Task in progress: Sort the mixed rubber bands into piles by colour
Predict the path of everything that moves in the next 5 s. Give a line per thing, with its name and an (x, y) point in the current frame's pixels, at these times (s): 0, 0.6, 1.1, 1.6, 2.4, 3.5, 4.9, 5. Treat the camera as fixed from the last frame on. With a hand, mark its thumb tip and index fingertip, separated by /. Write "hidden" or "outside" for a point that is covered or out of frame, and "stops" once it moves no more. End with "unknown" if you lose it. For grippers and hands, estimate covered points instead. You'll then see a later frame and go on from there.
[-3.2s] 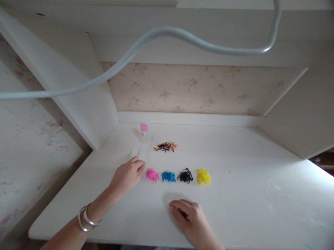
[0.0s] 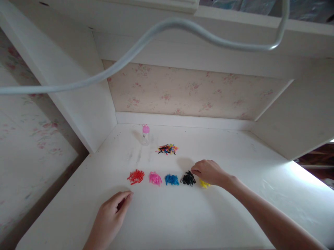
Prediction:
black rubber band: hidden (161, 152) (164, 151) (188, 170) hidden hidden hidden hidden
left hand: (131, 198)/(134, 193) (156, 159)/(156, 161) (163, 153)/(162, 154) (187, 169)/(186, 171) (165, 179)/(166, 187) (145, 201)/(149, 202) (150, 189)/(152, 193) (153, 178)/(154, 182)
right hand: (194, 170)/(197, 176) (211, 197)/(206, 197) (215, 199)/(210, 198) (215, 198)/(210, 198) (212, 198)/(207, 199) (177, 153)/(177, 156) (207, 185)/(201, 186) (208, 194)/(203, 194)

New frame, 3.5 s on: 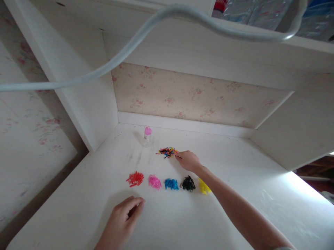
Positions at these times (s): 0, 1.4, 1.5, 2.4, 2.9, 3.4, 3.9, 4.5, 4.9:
red rubber band: (158, 153) (158, 153) (158, 153) (157, 153) (147, 161) (134, 174) hidden hidden hidden
left hand: (144, 204)/(148, 206) (150, 192)/(151, 197) (153, 181)/(154, 186) (156, 155)/(155, 151) (143, 161)/(143, 165) (132, 174)/(131, 179) (128, 202)/(126, 202) (126, 200)/(125, 199) (126, 200)/(126, 200)
right hand: (178, 156)/(177, 159) (207, 191)/(201, 192) (208, 201)/(202, 201) (210, 204)/(204, 203) (209, 205)/(203, 202) (208, 203)/(202, 202) (177, 164)/(175, 166) (169, 156)/(169, 158) (174, 155)/(173, 159)

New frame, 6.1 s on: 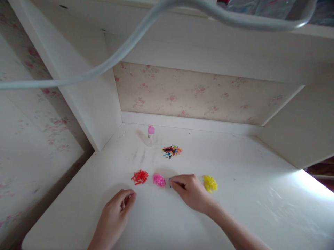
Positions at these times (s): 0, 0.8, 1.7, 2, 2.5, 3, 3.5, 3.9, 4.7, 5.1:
black rubber band: hidden (169, 154) (196, 174) hidden hidden hidden hidden hidden hidden hidden
black rubber band: hidden hidden hidden hidden hidden hidden (170, 154) (170, 154) (195, 172) hidden
left hand: (135, 195)/(135, 197) (170, 156)/(170, 156) (196, 173)/(192, 177) (192, 170)/(187, 176) (163, 179)/(165, 183) (144, 196)/(144, 189) (143, 194)/(142, 189) (145, 196)/(144, 189) stops
right hand: (174, 182)/(174, 193) (204, 208)/(198, 209) (205, 208)/(198, 210) (204, 209)/(198, 210) (198, 209)/(193, 216) (181, 165)/(179, 167) (172, 157)/(172, 158) (173, 156)/(172, 157) (202, 174)/(200, 177) (203, 170)/(200, 174)

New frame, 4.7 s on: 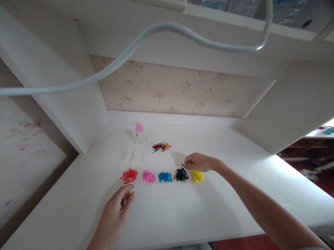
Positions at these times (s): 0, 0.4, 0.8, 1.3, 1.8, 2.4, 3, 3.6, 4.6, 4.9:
blue rubber band: (154, 151) (154, 151) (154, 151) (154, 152) (154, 157) (162, 172) hidden hidden hidden hidden
blue rubber band: hidden hidden hidden hidden hidden hidden (155, 151) (154, 151) (163, 167) (163, 172)
left hand: (134, 195)/(134, 189) (135, 193)/(135, 189) (143, 179)/(145, 178) (153, 153)/(154, 153) (153, 157)/(154, 160) (162, 167)/(161, 173) (127, 196)/(128, 193) (123, 199)/(127, 195) (126, 200)/(130, 194) (126, 199)/(129, 194)
right hand: (189, 167)/(188, 170) (190, 163)/(188, 167) (209, 182)/(206, 184) (211, 193)/(206, 190) (212, 193)/(207, 190) (211, 192)/(207, 189) (183, 173)/(181, 179) (157, 151)/(158, 152) (169, 165)/(166, 169) (174, 167)/(173, 174)

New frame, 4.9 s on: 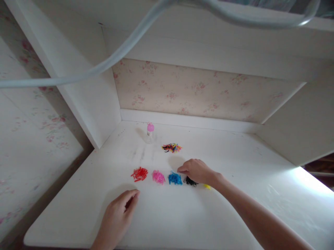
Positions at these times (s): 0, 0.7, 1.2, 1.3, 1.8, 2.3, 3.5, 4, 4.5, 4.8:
black rubber band: hidden (167, 150) (167, 150) (167, 150) (169, 150) (169, 150) (189, 171) hidden hidden hidden
left hand: (138, 197)/(140, 192) (158, 170)/(159, 172) (168, 154)/(166, 151) (169, 154)/(167, 150) (170, 153)/(169, 149) (170, 153)/(169, 149) (192, 171)/(187, 171) (168, 164)/(169, 166) (140, 194)/(142, 191) (140, 194)/(144, 192)
right hand: (185, 170)/(184, 177) (211, 199)/(205, 197) (214, 198)/(208, 196) (214, 198)/(208, 196) (214, 198)/(208, 195) (213, 198)/(208, 196) (214, 197)/(208, 195) (212, 197)/(206, 196) (191, 165)/(188, 167) (177, 154)/(176, 154)

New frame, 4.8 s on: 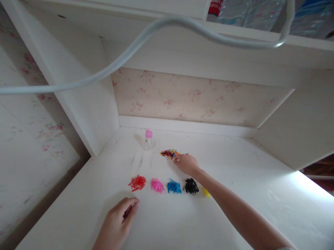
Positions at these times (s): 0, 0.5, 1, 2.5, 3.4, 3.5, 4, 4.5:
yellow rubber band: (174, 158) (176, 155) (199, 170) hidden hidden hidden hidden hidden
yellow rubber band: hidden hidden hidden (170, 156) (179, 159) (187, 164) (207, 179) hidden
left hand: (138, 205)/(142, 202) (139, 205)/(142, 204) (140, 207)/(142, 204) (171, 158)/(169, 156) (180, 159)/(179, 162) (188, 163)/(187, 167) (206, 175)/(204, 180) (172, 184)/(171, 192)
right hand: (175, 160)/(175, 161) (177, 157)/(176, 159) (201, 169)/(198, 172) (225, 185)/(220, 184) stops

